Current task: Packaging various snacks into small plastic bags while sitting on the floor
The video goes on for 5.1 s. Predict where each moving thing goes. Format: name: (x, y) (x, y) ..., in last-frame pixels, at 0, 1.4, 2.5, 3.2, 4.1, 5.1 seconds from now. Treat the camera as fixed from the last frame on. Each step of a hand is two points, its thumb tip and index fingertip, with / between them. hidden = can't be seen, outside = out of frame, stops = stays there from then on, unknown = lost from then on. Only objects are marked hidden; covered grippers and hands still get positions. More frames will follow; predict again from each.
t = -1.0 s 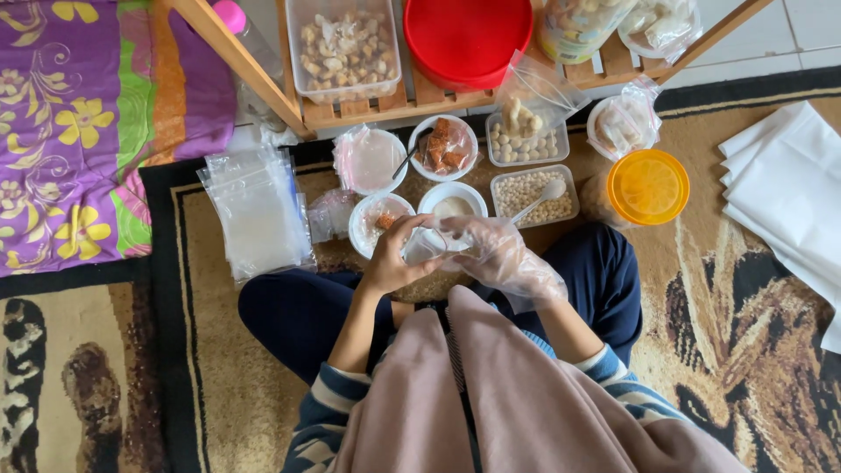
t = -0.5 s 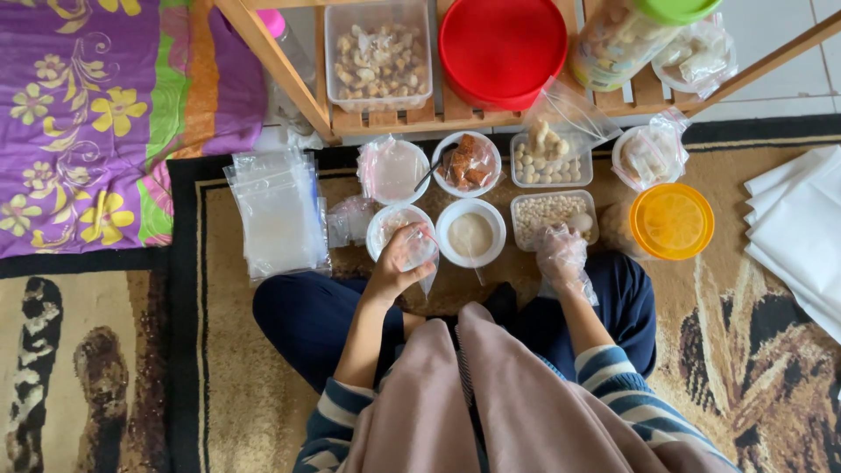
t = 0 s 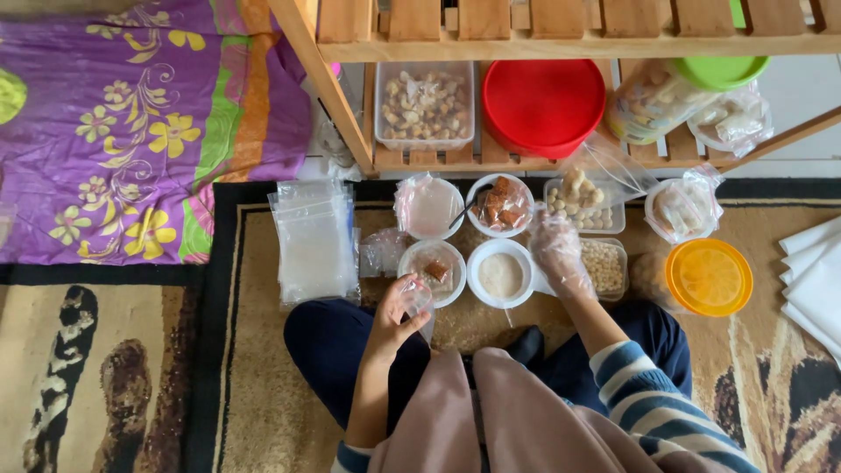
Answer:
small clear plastic bag: (417, 302) (386, 325) (382, 329) (391, 252) hidden (421, 196)
translucent white plastic spoon: (541, 273) (492, 115) (466, 149) (461, 152) hidden (481, 169)
clear square container lid: (424, 102) (424, 102) (422, 103) (427, 103) (428, 107) (546, 90)
left hand: (435, 314)/(417, 274) (401, 327)/(382, 290) (397, 335)/(380, 296) (408, 261)/(389, 236) (425, 196)/(422, 176) (436, 207)/(422, 179)
right hand: (537, 226)/(540, 220) (458, 117)/(454, 106) (444, 96)/(461, 110) (455, 113)/(459, 127) (453, 107)/(450, 106) (524, 104)/(504, 110)

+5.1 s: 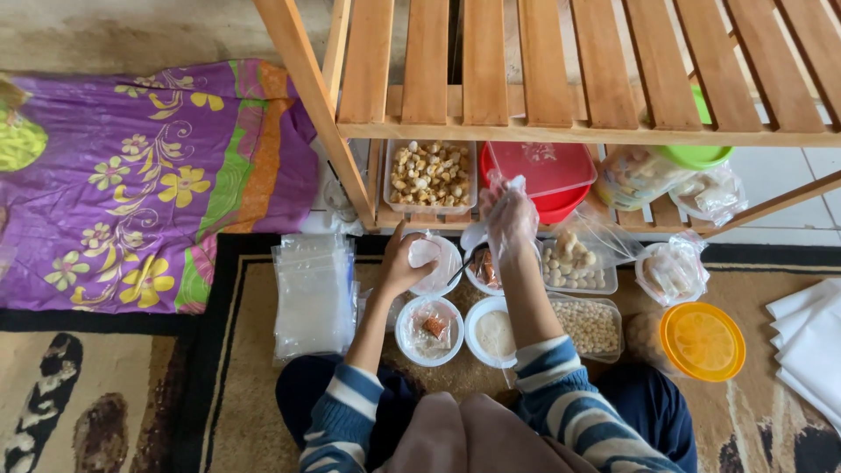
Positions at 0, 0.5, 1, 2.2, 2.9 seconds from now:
small clear plastic bag: (423, 254) (392, 320) (381, 329) (409, 319) (403, 327)
translucent white plastic spoon: (481, 231) (426, 167) (430, 175) (440, 285) (447, 258)
left hand: (437, 264)/(424, 237) (406, 329)/(392, 303) (382, 329)/(373, 306) (433, 329)/(406, 287) (418, 340)/(410, 292)
right hand: (520, 175)/(502, 179) (434, 159)/(430, 159) (433, 172)/(433, 174) (477, 259)/(477, 257) (461, 246)/(461, 243)

